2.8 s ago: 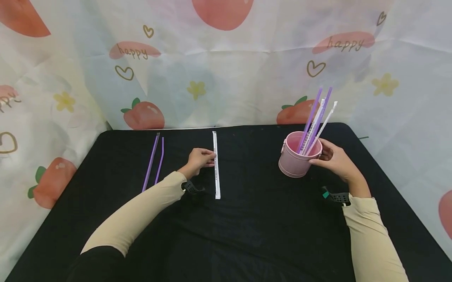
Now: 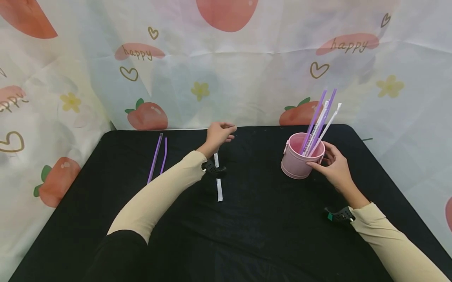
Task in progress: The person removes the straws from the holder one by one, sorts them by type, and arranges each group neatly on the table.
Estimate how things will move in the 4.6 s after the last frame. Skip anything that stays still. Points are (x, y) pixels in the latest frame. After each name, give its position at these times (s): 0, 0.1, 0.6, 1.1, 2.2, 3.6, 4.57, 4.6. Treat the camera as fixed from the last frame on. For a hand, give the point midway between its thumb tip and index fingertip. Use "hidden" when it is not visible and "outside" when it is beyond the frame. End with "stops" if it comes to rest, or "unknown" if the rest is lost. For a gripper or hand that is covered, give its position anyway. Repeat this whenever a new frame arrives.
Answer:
purple straw in clear wrapper: (313, 121) (313, 121) (313, 121) (313, 121) (314, 122) (298, 108) (289, 94) (289, 94)
left hand: (244, 127) (250, 123) (281, 109) (304, 109) (318, 132) (308, 113) (300, 93) (299, 92)

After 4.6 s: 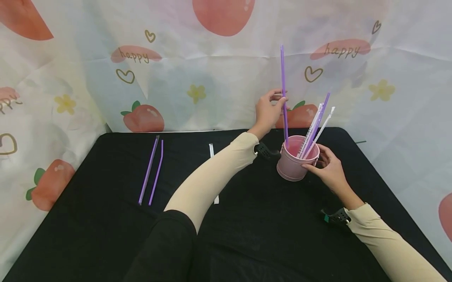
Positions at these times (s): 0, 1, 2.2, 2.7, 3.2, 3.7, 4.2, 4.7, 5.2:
purple straw in clear wrapper: (284, 97) (255, 103) (195, 137) (162, 145) (144, 154) (134, 158) (133, 163) (136, 166) (136, 168)
left hand: (294, 95) (267, 101) (208, 132) (175, 138) (156, 145) (146, 151) (146, 156) (148, 159) (148, 163)

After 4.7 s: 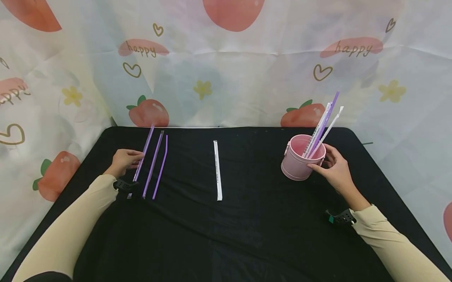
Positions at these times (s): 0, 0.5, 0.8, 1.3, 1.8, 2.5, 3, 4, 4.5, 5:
left hand: (152, 155) (152, 158) (154, 158) (153, 159) (149, 155) (152, 139) (169, 132) (204, 125) (227, 120) (249, 116)

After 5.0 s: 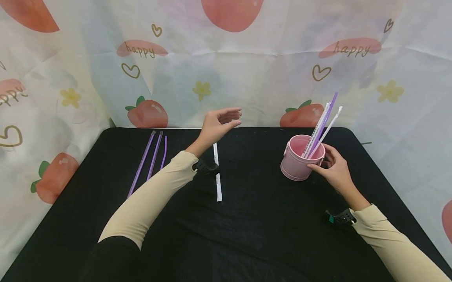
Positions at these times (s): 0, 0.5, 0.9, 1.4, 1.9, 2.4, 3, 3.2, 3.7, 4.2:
white paper-wrapped straw: (326, 132) (326, 132) (326, 132) (326, 132) (326, 132) (326, 132) (327, 133) (331, 138) (332, 145) (328, 142)
left hand: (248, 116) (268, 115) (287, 119) (305, 126) (318, 133) (328, 138) (328, 140) (330, 143) (334, 151) (332, 146)

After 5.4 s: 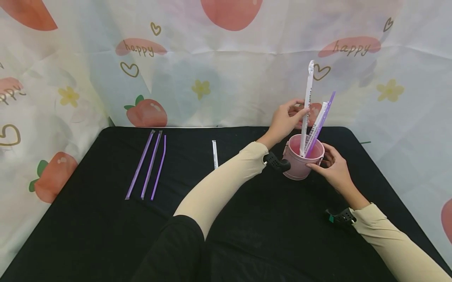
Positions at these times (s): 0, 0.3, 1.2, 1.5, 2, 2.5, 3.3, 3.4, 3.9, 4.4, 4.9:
white paper-wrapped straw: (307, 109) (297, 100) (265, 107) (255, 115) (235, 132) (228, 150) (225, 162) (225, 163) (224, 164) stops
left hand: (317, 109) (308, 98) (276, 103) (266, 109) (246, 126) (238, 143) (233, 156) (233, 157) stops

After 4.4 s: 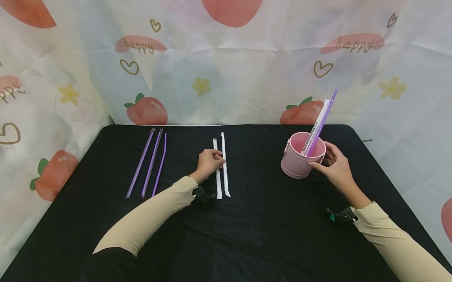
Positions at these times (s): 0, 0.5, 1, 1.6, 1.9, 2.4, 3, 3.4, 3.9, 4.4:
left hand: (232, 158) (232, 158) (233, 158) (231, 153) (233, 150) (238, 142) (251, 138) (265, 131) (284, 122) (302, 120)

